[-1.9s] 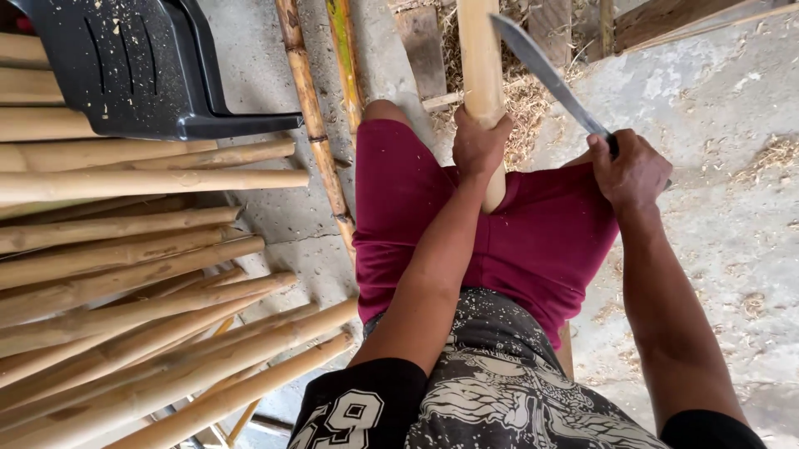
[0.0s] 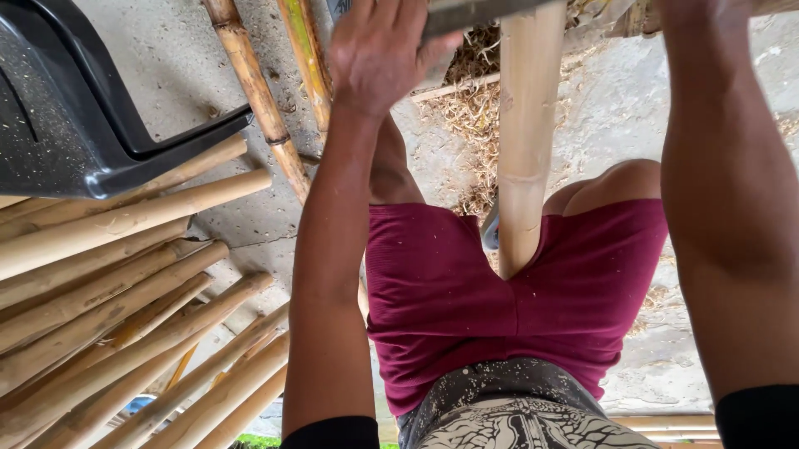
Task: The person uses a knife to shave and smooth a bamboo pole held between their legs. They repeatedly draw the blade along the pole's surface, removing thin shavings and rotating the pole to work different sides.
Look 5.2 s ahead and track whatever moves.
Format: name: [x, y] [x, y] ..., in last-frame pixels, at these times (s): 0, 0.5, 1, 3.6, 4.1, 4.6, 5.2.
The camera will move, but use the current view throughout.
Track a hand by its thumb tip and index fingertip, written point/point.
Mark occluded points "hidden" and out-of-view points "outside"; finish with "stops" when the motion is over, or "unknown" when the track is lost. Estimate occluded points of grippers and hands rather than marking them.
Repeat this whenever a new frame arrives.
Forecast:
long machete knife with black handle: [512, 5] [547, 49] [582, 93] [689, 185] [754, 119] [695, 201] [726, 150]
thick pale shaved bamboo pole: [529, 106] [529, 106] [529, 106] [523, 112] [527, 110] [532, 108] [534, 123]

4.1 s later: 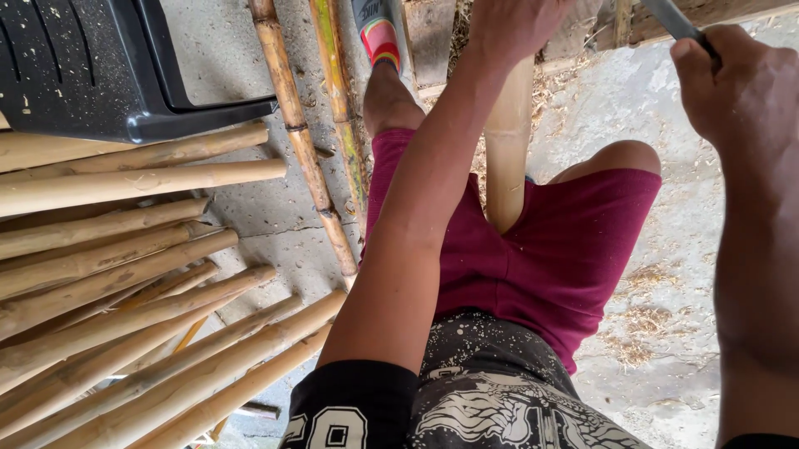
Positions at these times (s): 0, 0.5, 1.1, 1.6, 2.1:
long machete knife with black handle: [677, 22] [635, 102] [662, 62] [657, 58] [652, 53]
thick pale shaved bamboo pole: [506, 85] [509, 79] [513, 100] stops
right hand: [695, 61]/[708, 79] [691, 155]/[713, 170] [704, 116]/[728, 136] [721, 50]/[727, 80] [692, 101]/[709, 119]

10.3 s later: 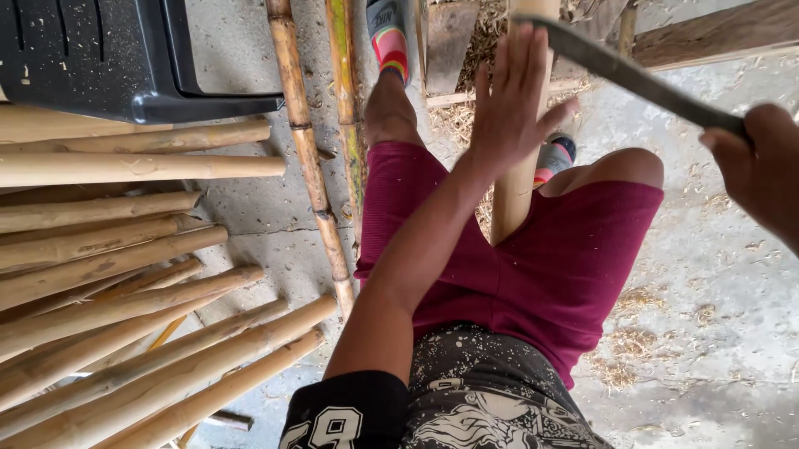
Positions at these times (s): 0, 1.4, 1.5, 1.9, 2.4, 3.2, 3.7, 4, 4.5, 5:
long machete knife with black handle: [643, 82] hidden hidden [641, 42] [574, 23] [580, 33] [583, 40] [577, 46] [603, 4] outside
thick pale shaved bamboo pole: [524, 94] hidden hidden [536, 15] outside outside outside outside [568, 22] outside
right hand: [713, 126]/[739, 144] outside outside/[749, 4] [656, 118]/[669, 121] [629, 69]/[655, 74] outside [669, 29]/[696, 35] [672, 32]/[718, 42] [662, 37]/[689, 47] [648, 27]/[672, 36]

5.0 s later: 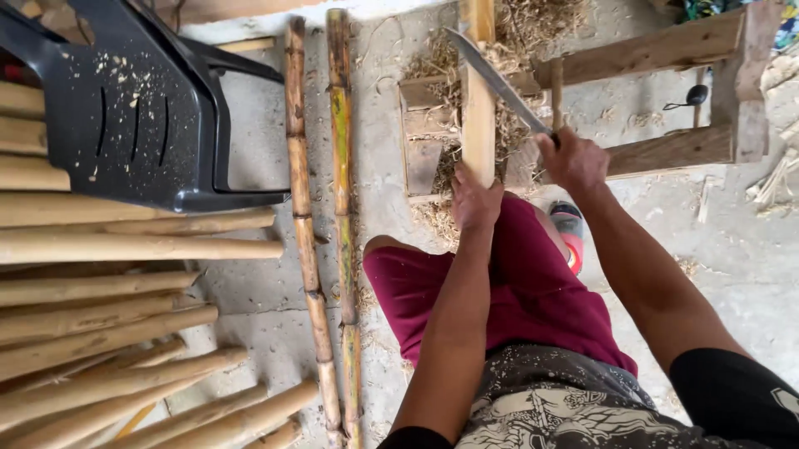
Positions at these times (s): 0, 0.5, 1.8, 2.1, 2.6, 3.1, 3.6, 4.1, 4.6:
long machete knife with black handle: [508, 95] [480, 153] [531, 94] [510, 133] [487, 138] [521, 102] [515, 130] [500, 114] [468, 184]
thick pale shaved bamboo pole: [478, 115] [479, 106] [485, 116] [485, 116] [482, 116] [481, 120] [483, 121] [481, 133] [461, 175]
left hand: [501, 182]/[454, 162] [505, 182]/[453, 161] [510, 191]/[461, 170] [509, 187]/[459, 167] [507, 184]/[455, 165] [505, 187]/[455, 167] [505, 189]/[456, 168] [504, 194]/[460, 171] [492, 263]/[470, 239]
right hand: [530, 151]/[548, 158] [523, 169]/[543, 177] [534, 167]/[548, 175] [532, 185]/[547, 194] [517, 173]/[531, 183] [533, 160]/[540, 174] [531, 179]/[542, 193] [516, 165]/[527, 181] [495, 230]/[515, 241]

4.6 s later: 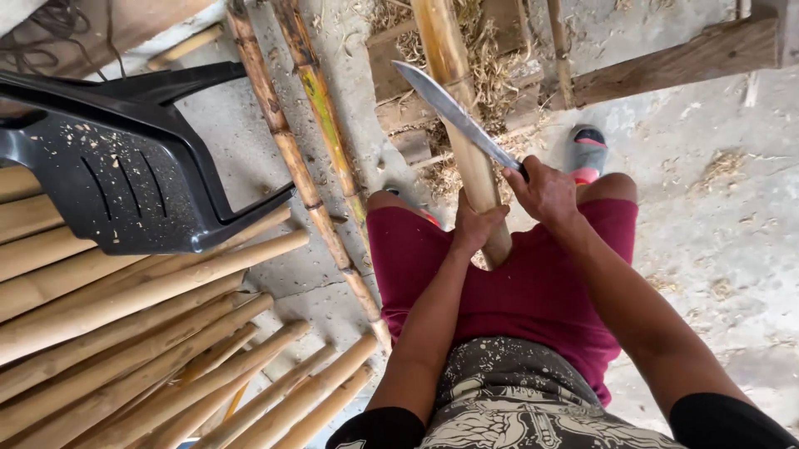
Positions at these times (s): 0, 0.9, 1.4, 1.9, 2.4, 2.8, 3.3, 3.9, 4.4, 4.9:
long machete knife with black handle: [469, 127] [479, 162] [496, 142] [488, 130] [481, 126] [454, 153] [454, 163] [471, 161] [531, 116] [539, 148]
thick pale shaved bamboo pole: [459, 118] [475, 165] [475, 170] [471, 155] [468, 133] [467, 125] [473, 136] [485, 152] stops
left hand: [507, 207]/[481, 183] [514, 225]/[482, 219] [514, 225]/[479, 217] [512, 207]/[455, 180] [503, 221]/[461, 171] [501, 217]/[457, 167] [509, 231]/[468, 183] [517, 237]/[477, 187] [513, 229]/[472, 181] [509, 219]/[473, 176]
right hand: [505, 172]/[528, 178] [527, 182]/[549, 182] [525, 178]/[546, 179] [516, 170]/[539, 173] [515, 160]/[534, 163] [507, 166]/[528, 162] [513, 176]/[535, 169] [525, 176]/[547, 174] [552, 157]/[566, 164] [568, 188]/[592, 189]

